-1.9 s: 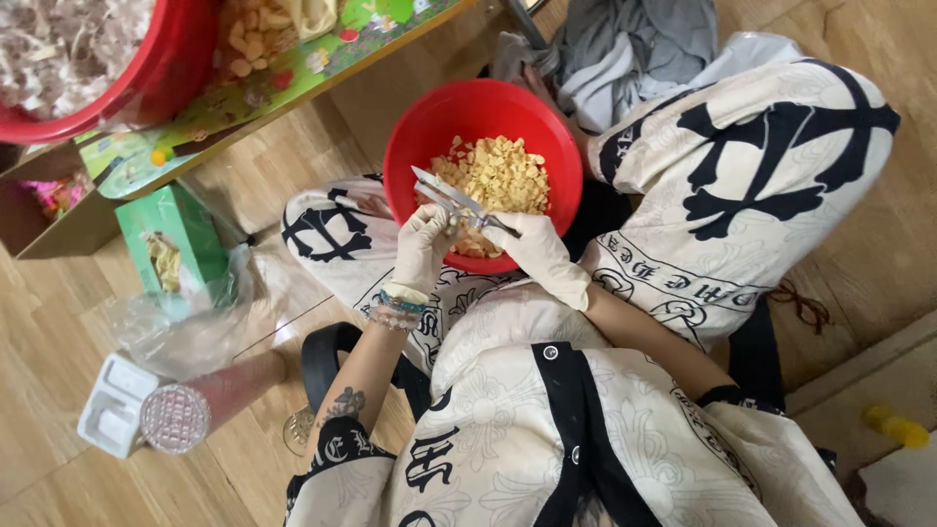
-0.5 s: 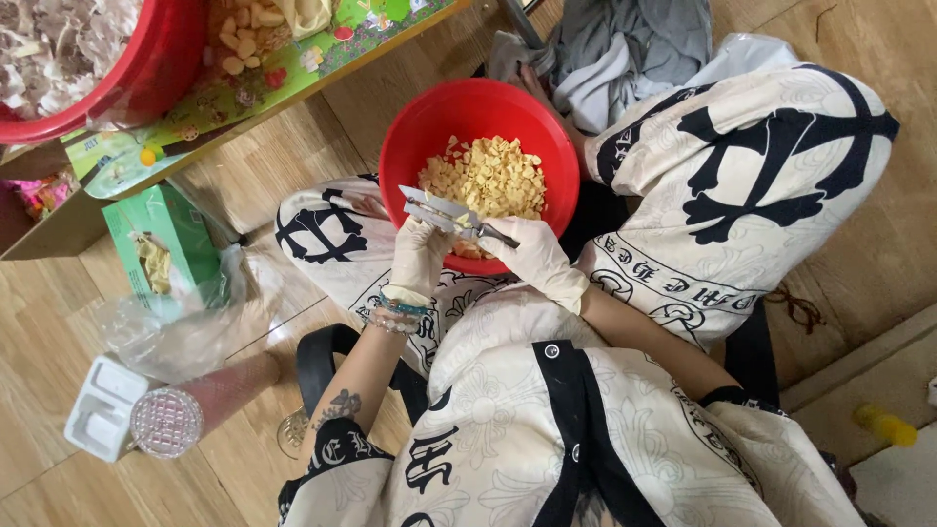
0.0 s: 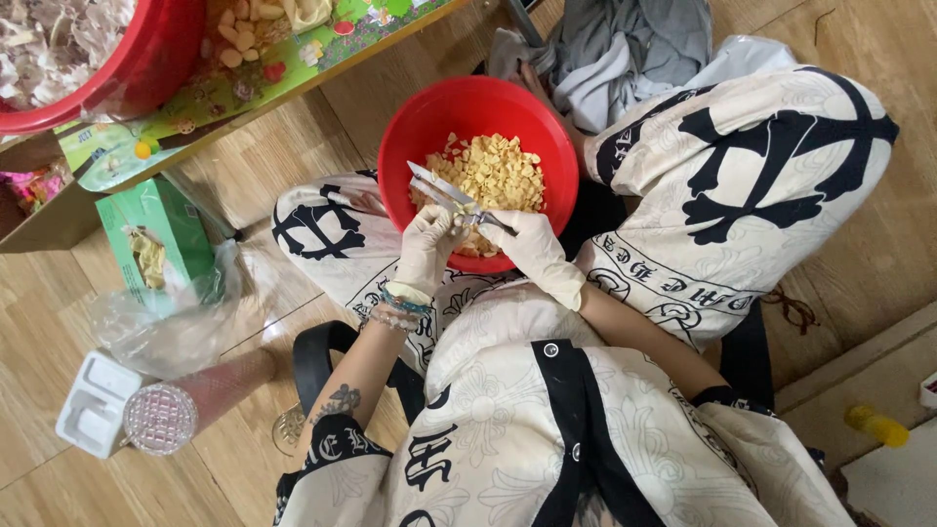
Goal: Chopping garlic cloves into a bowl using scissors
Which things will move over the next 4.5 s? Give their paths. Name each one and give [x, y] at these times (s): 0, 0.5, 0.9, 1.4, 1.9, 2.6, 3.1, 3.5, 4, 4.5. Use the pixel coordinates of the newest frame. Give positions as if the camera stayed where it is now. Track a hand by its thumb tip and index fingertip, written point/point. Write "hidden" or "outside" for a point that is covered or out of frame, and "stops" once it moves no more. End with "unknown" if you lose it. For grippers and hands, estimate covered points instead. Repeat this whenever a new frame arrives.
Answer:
metal scissors-like cutter: [457, 199] [460, 199] [464, 191] [458, 201] [469, 183] [456, 203] [456, 197] [455, 191] [449, 211] [463, 181]
peeled garlic cloves: [455, 221] [457, 221] [447, 213] [454, 220] [458, 216] [453, 221] [453, 218] [460, 221] [442, 222] [476, 227]
left hand: [449, 212]/[445, 216] [453, 210]/[448, 216] [440, 203]/[438, 206] [450, 211]/[448, 209] [453, 205]/[450, 210] [451, 208]/[445, 208] [446, 207]/[442, 213] [459, 210]/[456, 215] [446, 206]/[440, 210] [479, 222]/[473, 223]

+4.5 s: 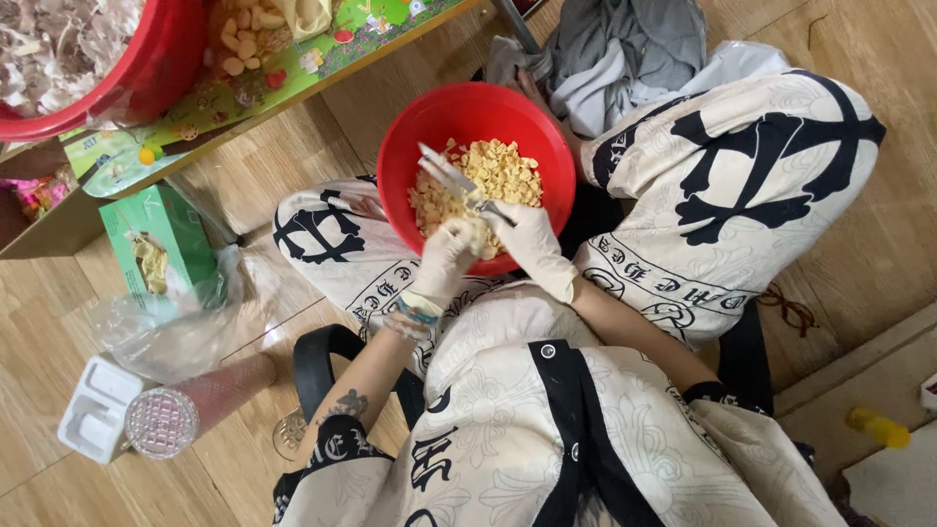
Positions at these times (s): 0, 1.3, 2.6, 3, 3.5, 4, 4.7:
metal scissors-like cutter: [461, 184] [449, 204] [451, 196] [455, 191] [447, 201] [454, 194] [448, 204]
peeled garlic cloves: [474, 230] [453, 227] [458, 224] [461, 218] [446, 219] [450, 216] [436, 219]
left hand: [478, 226]/[471, 227] [452, 215]/[449, 212] [455, 214]/[449, 221] [460, 215]/[458, 212] [471, 212]/[463, 200] stops

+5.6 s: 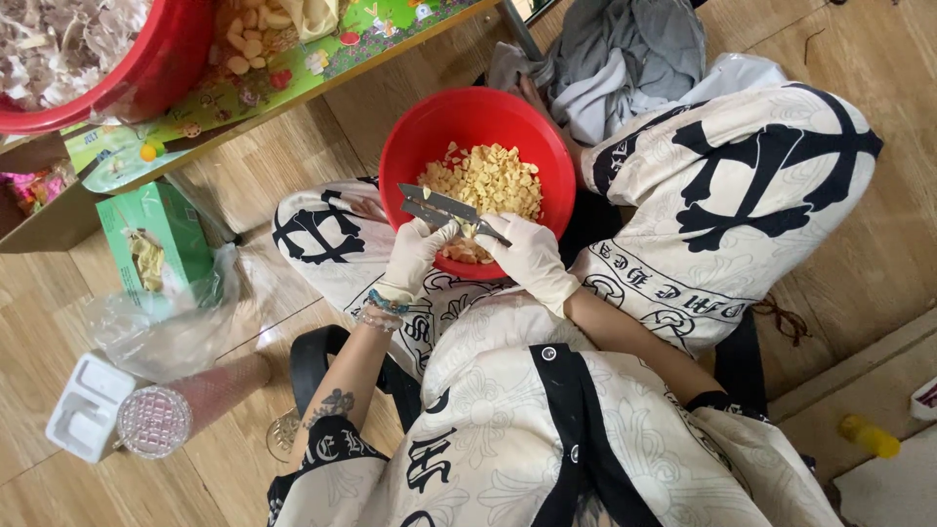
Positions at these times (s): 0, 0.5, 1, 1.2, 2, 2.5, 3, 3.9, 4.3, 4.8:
metal scissors-like cutter: [448, 212] [451, 212] [451, 208] [451, 205] [449, 208] [464, 189] [453, 204] stops
peeled garlic cloves: [438, 227] [441, 228] [442, 224] [442, 224] [452, 224] [447, 207] [435, 215] stops
left hand: [464, 222]/[460, 214] [466, 217]/[466, 214] [464, 217]/[467, 209] [463, 218]/[464, 209] [470, 221]/[470, 219] [442, 206]/[444, 192] [454, 212]/[453, 201] [456, 212]/[453, 202] [456, 211]/[456, 199] [450, 215]/[453, 207]
right hand: [472, 236]/[478, 214] [476, 237]/[480, 217] [474, 237]/[480, 215] [476, 234]/[482, 213] [477, 234]/[480, 215] [484, 222]/[491, 202] [480, 232]/[483, 210] stops

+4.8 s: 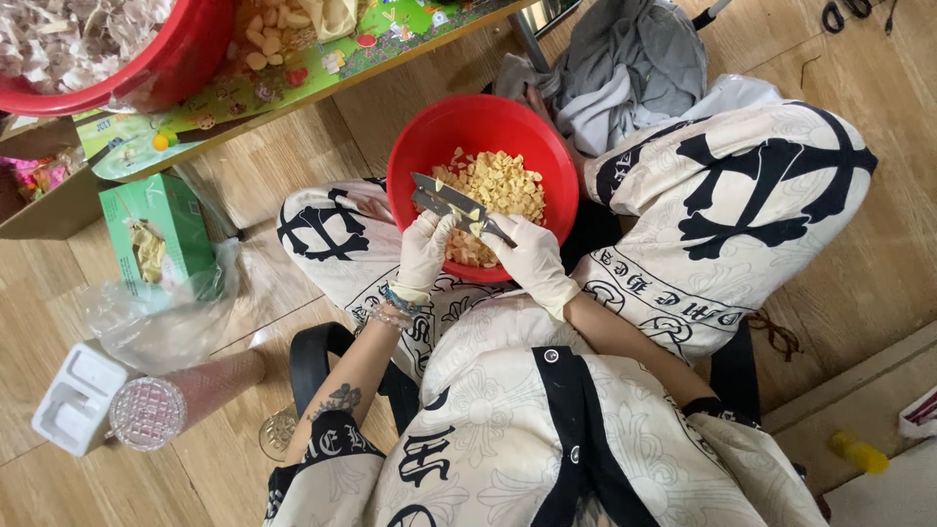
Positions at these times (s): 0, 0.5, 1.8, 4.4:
metal scissors-like cutter: [458, 206] [477, 187] [482, 187] [505, 172]
left hand: [456, 217]/[460, 210] [460, 212]/[456, 198] [481, 251]/[485, 220] unknown
right hand: [481, 236]/[488, 215] [495, 221]/[506, 198] [510, 231]/[513, 200] [508, 220]/[505, 221]

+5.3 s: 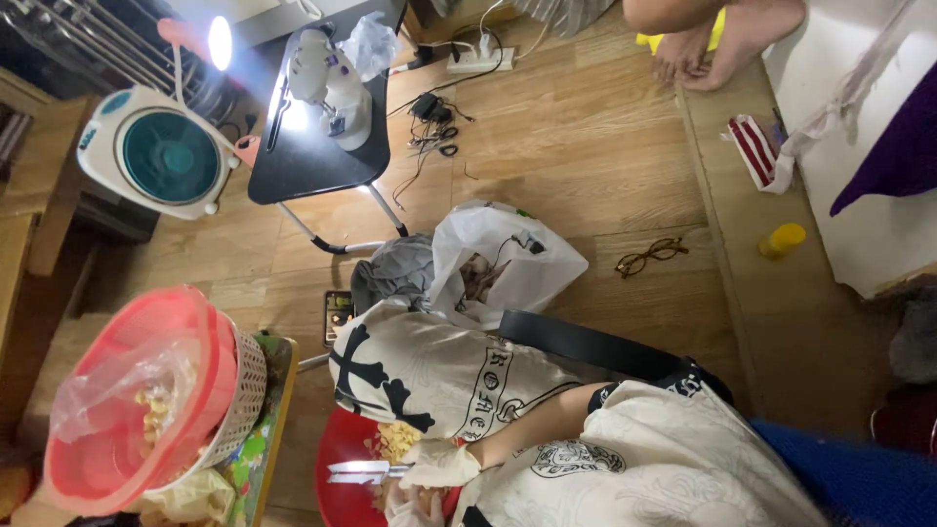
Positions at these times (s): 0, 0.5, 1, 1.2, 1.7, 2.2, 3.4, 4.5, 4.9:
metal scissors-like cutter: [369, 471] [381, 458] [373, 452] [435, 461] [411, 452] [428, 464] [365, 510] [372, 517] [369, 479]
peeled garlic cloves: hidden hidden hidden hidden hidden outside [385, 520] outside [402, 510]
right hand: [403, 486]/[412, 486] [403, 476]/[405, 473] [401, 474]/[405, 466] [411, 463]/[420, 461] [407, 461]/[412, 462] [411, 465]/[416, 466] [393, 511]/[385, 494] [400, 509]/[387, 496] [398, 488]/[393, 473]

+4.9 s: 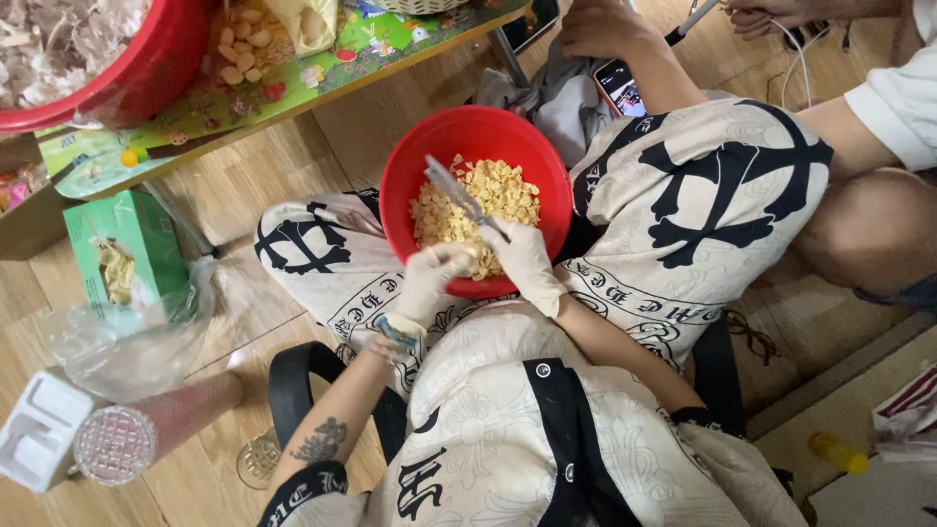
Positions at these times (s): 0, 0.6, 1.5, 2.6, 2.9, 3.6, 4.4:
metal scissors-like cutter: [463, 198] [439, 225] [443, 222] [457, 201] [440, 225] [466, 194] [446, 212]
peeled garlic cloves: [468, 255] [421, 239] [425, 235] [464, 245] [423, 235] [471, 246] [452, 236]
left hand: [470, 252]/[464, 250] [428, 227]/[427, 230] [429, 227]/[429, 228] [465, 243]/[463, 235] [425, 227]/[427, 225] [471, 248]/[468, 240] [456, 239]/[455, 233]
right hand: [477, 235]/[482, 219] [466, 250]/[469, 229] [469, 249]/[470, 228] [477, 233]/[481, 216] [464, 248]/[466, 229] [479, 228]/[484, 218] [468, 242]/[470, 226]

